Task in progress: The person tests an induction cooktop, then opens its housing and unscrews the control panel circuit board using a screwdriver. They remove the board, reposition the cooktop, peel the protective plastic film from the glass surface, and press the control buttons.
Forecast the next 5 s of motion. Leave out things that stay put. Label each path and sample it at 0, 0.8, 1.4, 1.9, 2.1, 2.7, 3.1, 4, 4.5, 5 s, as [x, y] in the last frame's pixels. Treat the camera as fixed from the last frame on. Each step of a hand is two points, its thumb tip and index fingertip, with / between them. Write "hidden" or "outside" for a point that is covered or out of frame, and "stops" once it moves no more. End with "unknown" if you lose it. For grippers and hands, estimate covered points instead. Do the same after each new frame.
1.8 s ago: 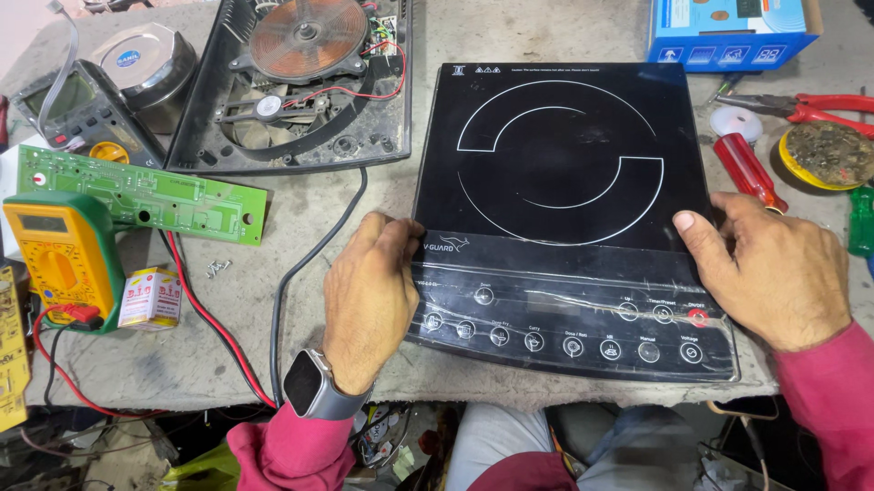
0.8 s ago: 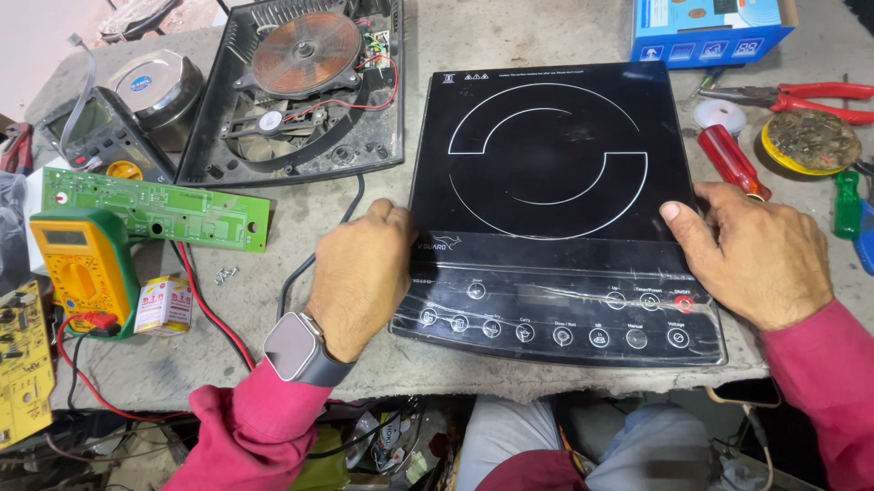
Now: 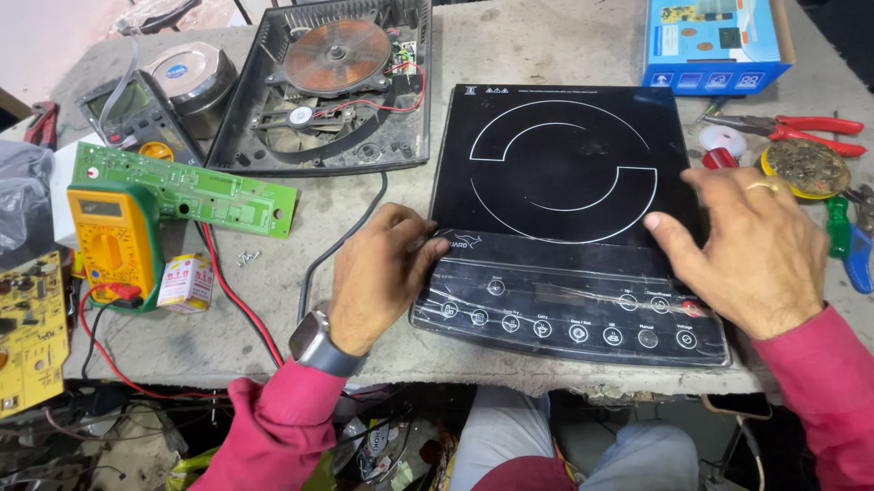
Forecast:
left hand: [444, 248]/[426, 234] [427, 237]/[448, 206] [426, 233]/[444, 210] [416, 237]/[428, 232] [438, 280]/[433, 246] [448, 272]/[444, 240] [441, 265]/[435, 247] [450, 283]/[436, 210] [359, 230]/[351, 209] [428, 269]/[423, 258]
right hand: [654, 224]/[693, 181] [462, 259]/[467, 255] [484, 280]/[468, 249] [453, 246]/[425, 218] [458, 247]/[444, 238] [458, 242]/[446, 201] [455, 196]/[469, 170] [465, 258]/[459, 242] [466, 265]/[461, 245] [471, 223]/[450, 215]

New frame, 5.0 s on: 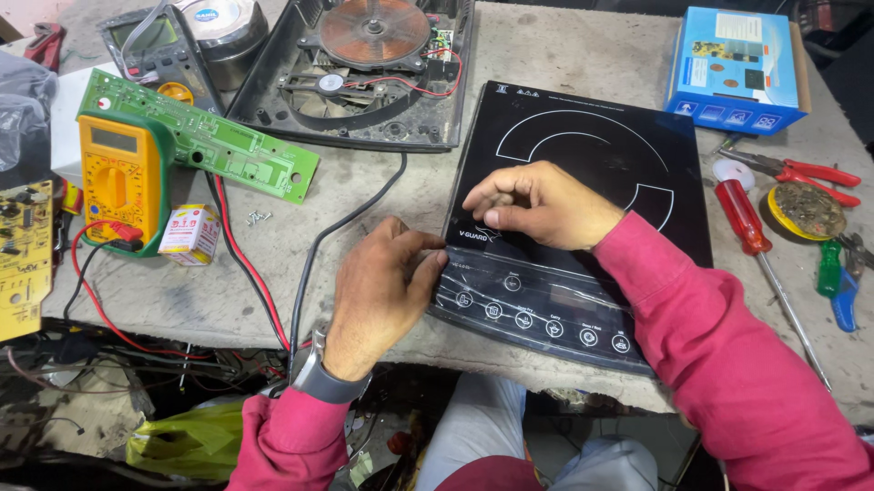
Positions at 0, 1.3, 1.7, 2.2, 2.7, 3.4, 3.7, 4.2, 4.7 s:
clear plastic film strip: [526, 259] [531, 248] [528, 244] [524, 242] [524, 245] [558, 252] [607, 275] outside [833, 420]
left hand: [442, 256]/[437, 245] [459, 257]/[450, 231] [460, 255]/[450, 230] [459, 255]/[459, 217] [461, 254]/[466, 221] [469, 258]/[463, 223] [469, 261]/[464, 226] [469, 265]/[461, 231] [437, 258]/[417, 209]
right hand: [487, 218]/[467, 207] [504, 233]/[497, 231] [513, 222]/[506, 222] [511, 224]/[512, 223] [516, 248]/[498, 200] [571, 250]/[573, 253] [650, 283]/[650, 288] outside outside

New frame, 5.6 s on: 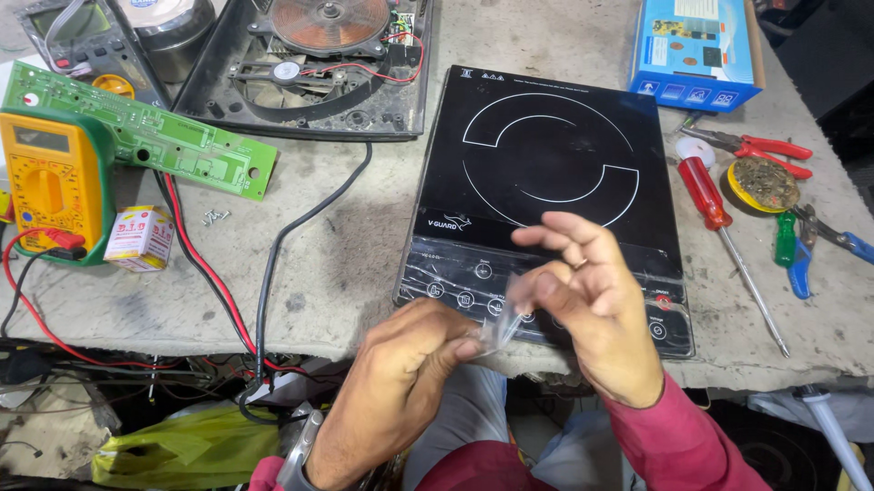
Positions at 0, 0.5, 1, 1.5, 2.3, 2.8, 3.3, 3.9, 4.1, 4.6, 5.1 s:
clear plastic film strip: [501, 322] [484, 371] [469, 410] hidden hidden hidden hidden hidden hidden hidden hidden
left hand: [471, 339]/[472, 331] [472, 382]/[481, 365] [441, 387]/[411, 379] [415, 383]/[424, 367] [551, 488]/[586, 470] unknown
right hand: [537, 280]/[538, 225] [471, 383]/[491, 343] [482, 412]/[499, 402] [501, 418]/[494, 372] [710, 272]/[706, 262] [704, 276]/[702, 272] [686, 281]/[689, 275] [580, 229]/[570, 221] [574, 234]/[565, 230] [537, 231]/[528, 230] [562, 232]/[553, 230]

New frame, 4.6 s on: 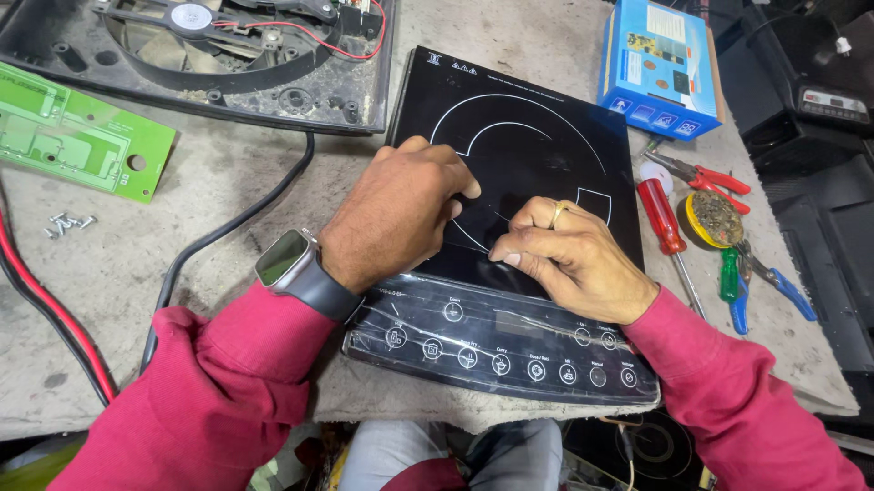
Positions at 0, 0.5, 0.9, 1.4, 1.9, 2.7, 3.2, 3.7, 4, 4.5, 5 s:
narrow clear plastic film piece: hidden hidden hidden hidden hidden hidden hidden hidden hidden [565, 276] [584, 290]
left hand: [449, 206]/[468, 197] [466, 241]/[472, 225] [468, 243]/[470, 225] [468, 242]/[470, 226] [467, 240]/[469, 225] [467, 241]/[471, 226] [467, 239]/[469, 224] [468, 240]/[470, 221] stops
right hand: [505, 259]/[495, 256] [530, 260]/[520, 257] [551, 264]/[538, 255] [566, 266]/[550, 259] [556, 277]/[544, 269] [563, 272]/[549, 268] [554, 277]/[547, 264] [564, 273]/[570, 261] [559, 282]/[553, 262] [560, 274]/[564, 263] [593, 279]/[573, 250]

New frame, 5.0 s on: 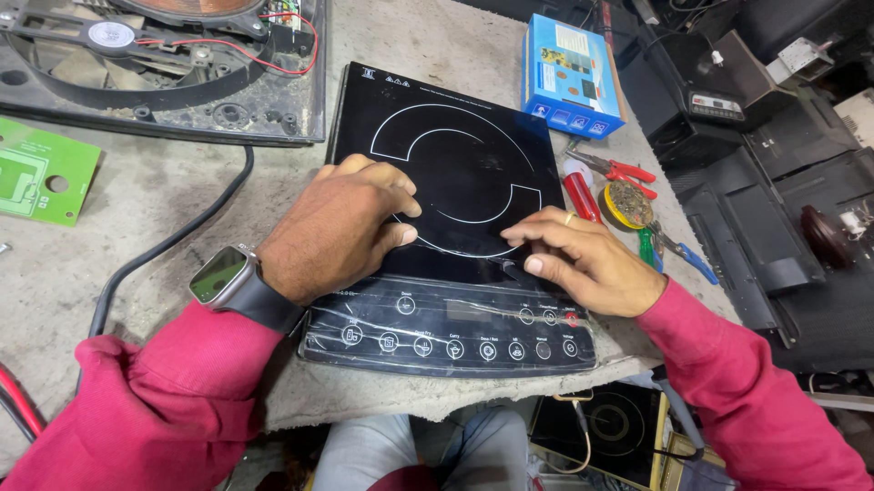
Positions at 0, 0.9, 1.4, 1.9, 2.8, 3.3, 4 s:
narrow clear plastic film piece: [522, 276] [530, 280] [507, 274] [502, 272] [506, 265] [507, 266] [584, 249]
left hand: [411, 239]/[411, 218] [414, 240]/[420, 217] [438, 245]/[440, 227] [441, 246]/[444, 228] [439, 244]/[442, 233] [439, 244]/[441, 230] [475, 267]/[482, 253]
right hand: [529, 265]/[510, 241] [661, 250]/[655, 249] [499, 265]/[495, 259] [498, 267]/[490, 258] [509, 257]/[496, 248] [502, 258]/[507, 259] [620, 206]/[605, 211]

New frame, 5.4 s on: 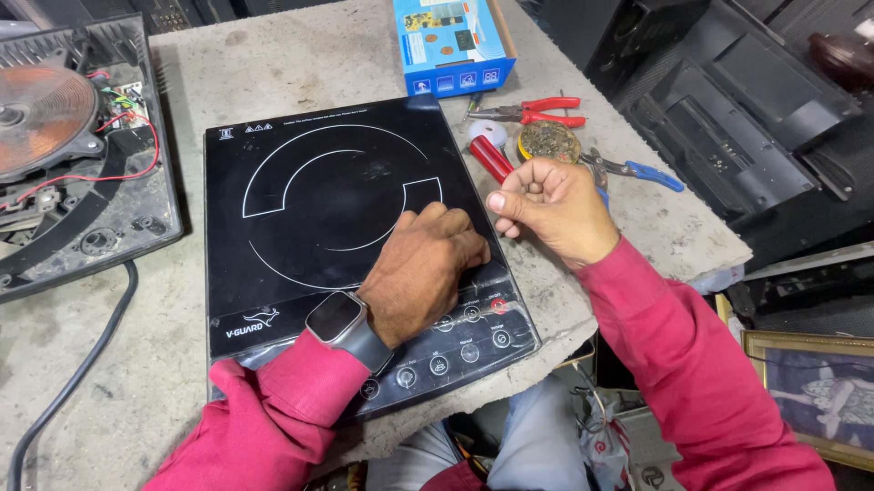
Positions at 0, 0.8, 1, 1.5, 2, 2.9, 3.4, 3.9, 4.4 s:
narrow clear plastic film piece: [492, 222] [492, 224] [493, 222] [496, 217] [494, 215] [492, 202] [458, 203] [418, 195] [404, 199]
left hand: [461, 270]/[480, 263] [463, 268]/[473, 257] [469, 268]/[472, 253] [466, 267]/[478, 244] [441, 264]/[448, 263] [343, 234]/[336, 226] [461, 220]/[470, 171] [406, 204]/[401, 201] [405, 195]/[385, 214]
right hand: [496, 195]/[500, 192] [494, 197]/[501, 194] [496, 194]/[504, 192] [499, 187]/[505, 183] [491, 185]/[499, 182] [491, 186]/[494, 175] [487, 195]/[459, 193] [501, 203]/[471, 190] [505, 258]/[498, 252]

